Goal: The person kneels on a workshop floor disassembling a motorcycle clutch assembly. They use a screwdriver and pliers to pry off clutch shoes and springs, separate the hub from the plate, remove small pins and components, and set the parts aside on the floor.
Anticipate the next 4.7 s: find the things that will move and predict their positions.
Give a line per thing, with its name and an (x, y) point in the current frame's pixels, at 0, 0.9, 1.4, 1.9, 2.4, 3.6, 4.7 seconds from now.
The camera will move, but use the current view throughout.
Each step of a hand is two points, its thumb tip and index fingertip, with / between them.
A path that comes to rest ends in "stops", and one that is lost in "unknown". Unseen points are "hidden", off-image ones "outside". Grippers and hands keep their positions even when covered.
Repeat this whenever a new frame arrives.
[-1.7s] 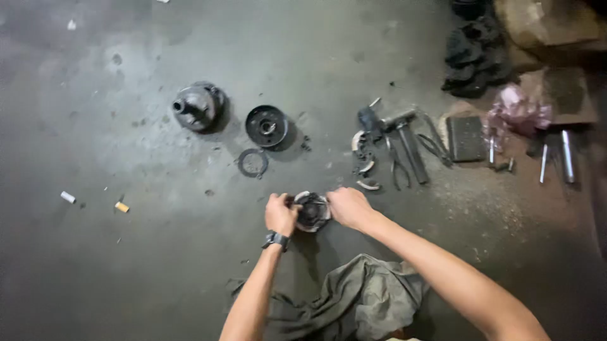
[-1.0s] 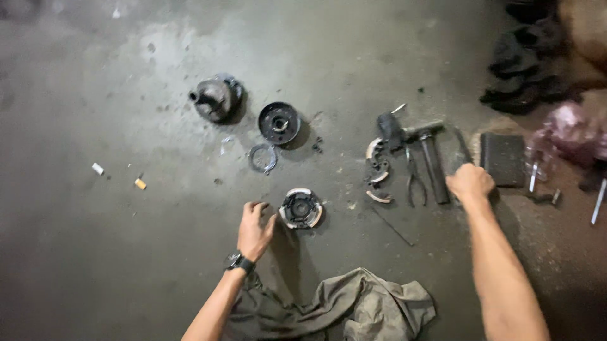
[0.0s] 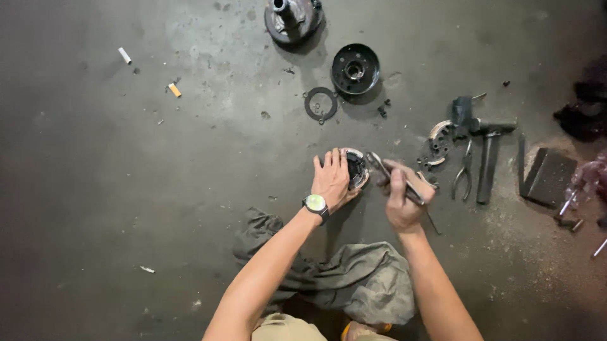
round three-shoe clutch assembly: (352, 169) (352, 173) (347, 166) (352, 164) (349, 163) (334, 166) (334, 166)
metal pliers with silver jaws: (393, 177) (392, 175) (375, 176) (365, 175) (371, 175) (392, 178) (409, 227)
flat black retaining ring plate: (321, 103) (321, 103) (321, 103) (321, 103) (321, 103) (317, 110) (335, 174)
left hand: (359, 187)/(340, 149) (346, 189)/(355, 154) (354, 186)/(339, 146) (349, 181)/(350, 153) (355, 180)/(342, 141) (304, 110)/(298, 103) (317, 177)/(317, 174)
right hand: (392, 166)/(384, 159) (390, 164)/(383, 158) (385, 166)/(379, 161) (368, 168)/(367, 165) (380, 165)/(379, 163) (364, 196)/(372, 186) (350, 189)/(345, 188)

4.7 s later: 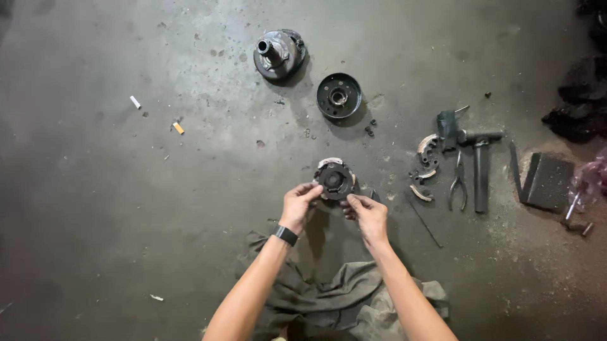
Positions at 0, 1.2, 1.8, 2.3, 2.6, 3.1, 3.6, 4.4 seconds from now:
metal pliers with silver jaws: (376, 199) (376, 199) (380, 198) (406, 158) (358, 188) (348, 143) (339, 163) (342, 155)
flat black retaining ring plate: (335, 183) (332, 176) (333, 172) (333, 172) (333, 172) (333, 172) (330, 166) (332, 167)
left hand: (319, 188)/(319, 185) (318, 177)/(306, 180) (299, 140)/(298, 136) (304, 134)/(302, 130) (307, 137)/(303, 130) (320, 151)/(318, 140) (327, 157)/(322, 143) (329, 159)/(327, 151)
right hand: (351, 197)/(347, 196) (349, 175)/(360, 175) (375, 228)/(394, 220) (405, 201)/(404, 201) (354, 225)/(352, 225) (351, 159)/(345, 167) (336, 170)/(343, 181) (339, 167)/(343, 178)

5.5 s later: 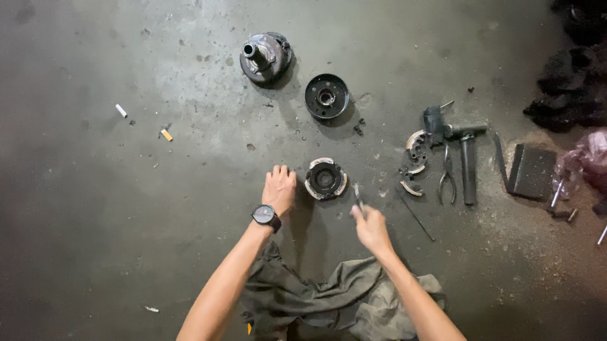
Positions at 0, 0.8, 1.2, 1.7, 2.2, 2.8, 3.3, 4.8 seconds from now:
metal pliers with silver jaws: (359, 202) (341, 203) (341, 202) (340, 203) (339, 202) (337, 202) (337, 204) (352, 205)
left hand: (291, 184)/(291, 178) (327, 197)/(332, 154) (288, 166)/(283, 159) (291, 179)/(286, 176) (317, 185)/(318, 180) (325, 190)/(322, 186) (326, 192)/(322, 187) (324, 203)/(330, 190)
right hand: (357, 204)/(358, 209) (335, 210)/(343, 222) (335, 205)/(344, 217) (335, 206)/(342, 217) (335, 206)/(341, 215) (337, 208)/(341, 213) (336, 209)/(340, 214) (347, 194)/(350, 207)

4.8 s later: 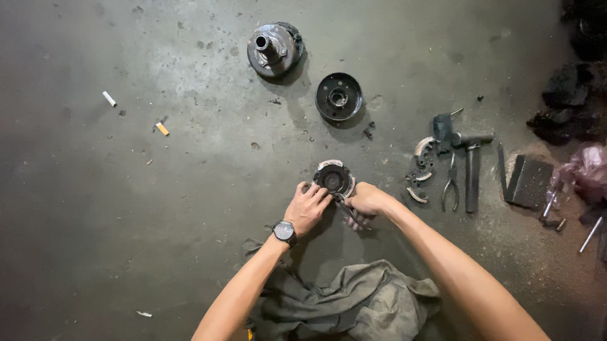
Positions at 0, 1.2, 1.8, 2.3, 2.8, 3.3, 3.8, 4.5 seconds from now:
metal pliers with silver jaws: (350, 210) (350, 213) (349, 210) (335, 184) (347, 203) (338, 194) (325, 168) (329, 171)
left hand: (322, 208)/(329, 195) (323, 212)/(332, 198) (323, 214)/(332, 199) (289, 166)/(289, 151) (288, 132)/(295, 128) (285, 133)/(287, 126) (316, 163)/(311, 153) (322, 169)/(317, 161)
right hand: (346, 199)/(348, 212) (349, 201)/(355, 201) (348, 204)/(353, 214) (339, 196)/(343, 195) (338, 203)/(338, 204) (331, 201)/(332, 202) (327, 175)/(329, 187) (333, 177)/(333, 186)

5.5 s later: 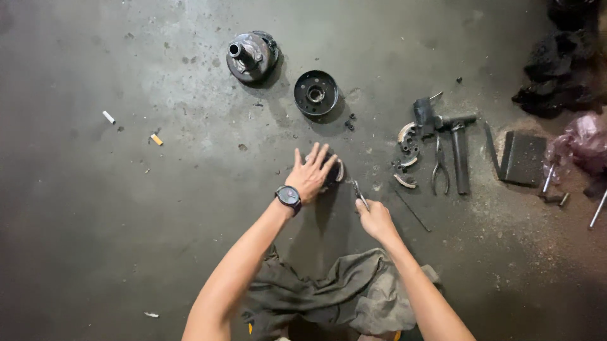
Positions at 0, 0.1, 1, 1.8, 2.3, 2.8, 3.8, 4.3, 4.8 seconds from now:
metal pliers with silver jaws: (360, 195) (352, 199) (337, 196) (337, 197) (339, 195) (335, 201) stops
left hand: (322, 184)/(334, 153) (319, 198)/(325, 150) (320, 191)/(320, 151) (320, 191)/(318, 152) (276, 171)/(270, 164) (276, 180)/(271, 178) (293, 186)/(289, 185) (299, 186)/(300, 181) (314, 183)/(310, 180)
right hand: (359, 201)/(361, 210) (352, 206)/(357, 215) (334, 201)/(341, 209) (332, 204)/(342, 210) (332, 201)/(342, 214) (328, 206)/(338, 217) stops

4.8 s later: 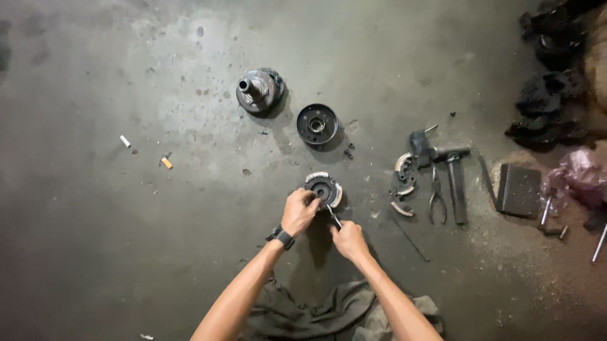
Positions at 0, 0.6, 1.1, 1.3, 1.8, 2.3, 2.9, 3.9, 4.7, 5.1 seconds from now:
round three-shoe clutch assembly: (322, 191) (323, 190) (324, 191) (325, 190) (328, 188) (334, 192) (336, 192) (337, 193) (331, 196) (331, 196)
metal pliers with silver jaws: (335, 218) (334, 216) (336, 217) (338, 216) (341, 218) (355, 224) (353, 219) (353, 219) (339, 204) (345, 210)
left hand: (318, 199)/(314, 196) (322, 204)/(318, 199) (324, 212)/(320, 199) (325, 211)/(321, 198) (326, 210)/(323, 201) (323, 214)/(327, 204) (326, 215)/(333, 205) (327, 217)/(333, 208) (298, 178)/(297, 170) (300, 168)/(297, 161)
right hand: (332, 226)/(337, 230) (332, 224)/(338, 229) (334, 222)/(339, 227) (335, 222)/(340, 229) (340, 225)/(348, 230) (353, 214)/(354, 225) (350, 211)/(350, 216) (352, 215)/(356, 227) (342, 213)/(347, 214) (336, 212)/(336, 213)

